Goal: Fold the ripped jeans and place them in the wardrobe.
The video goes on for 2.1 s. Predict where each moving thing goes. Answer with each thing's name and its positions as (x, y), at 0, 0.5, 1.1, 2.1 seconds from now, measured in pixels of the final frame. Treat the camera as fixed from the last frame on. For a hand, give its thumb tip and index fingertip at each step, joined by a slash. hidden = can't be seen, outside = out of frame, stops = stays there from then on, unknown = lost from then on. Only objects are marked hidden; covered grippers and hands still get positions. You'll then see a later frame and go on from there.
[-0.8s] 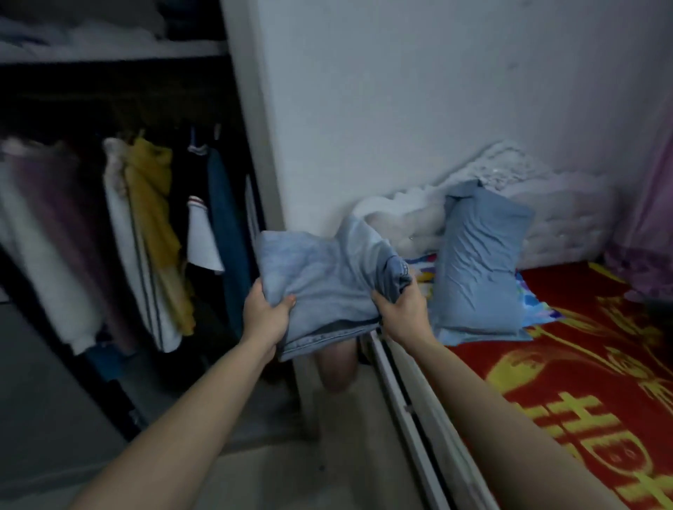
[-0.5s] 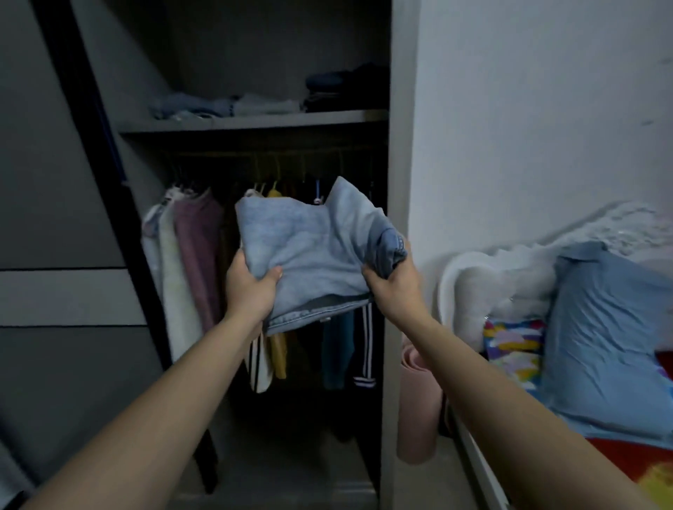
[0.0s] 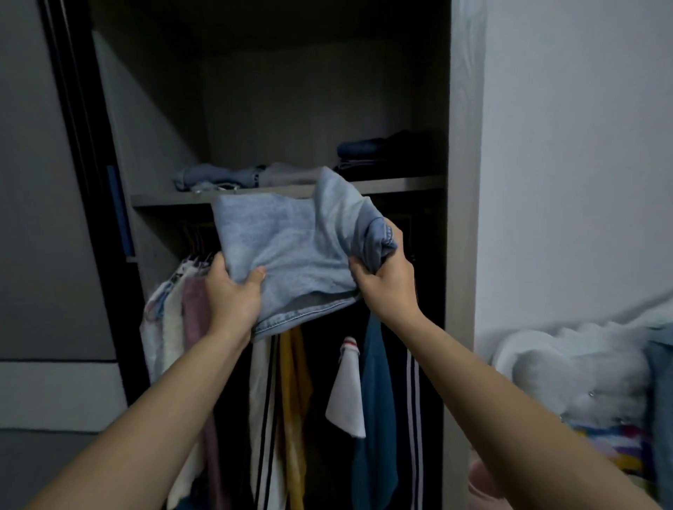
folded light blue jeans: (301, 252) (282, 134) (282, 137) (291, 166)
left hand: (262, 268)/(250, 254) (252, 140)/(241, 130) (264, 138)/(251, 134) (281, 170)/(279, 164)
right hand: (355, 260)/(375, 220) (324, 140)/(341, 110) (296, 133)/(315, 130) (301, 163)/(317, 163)

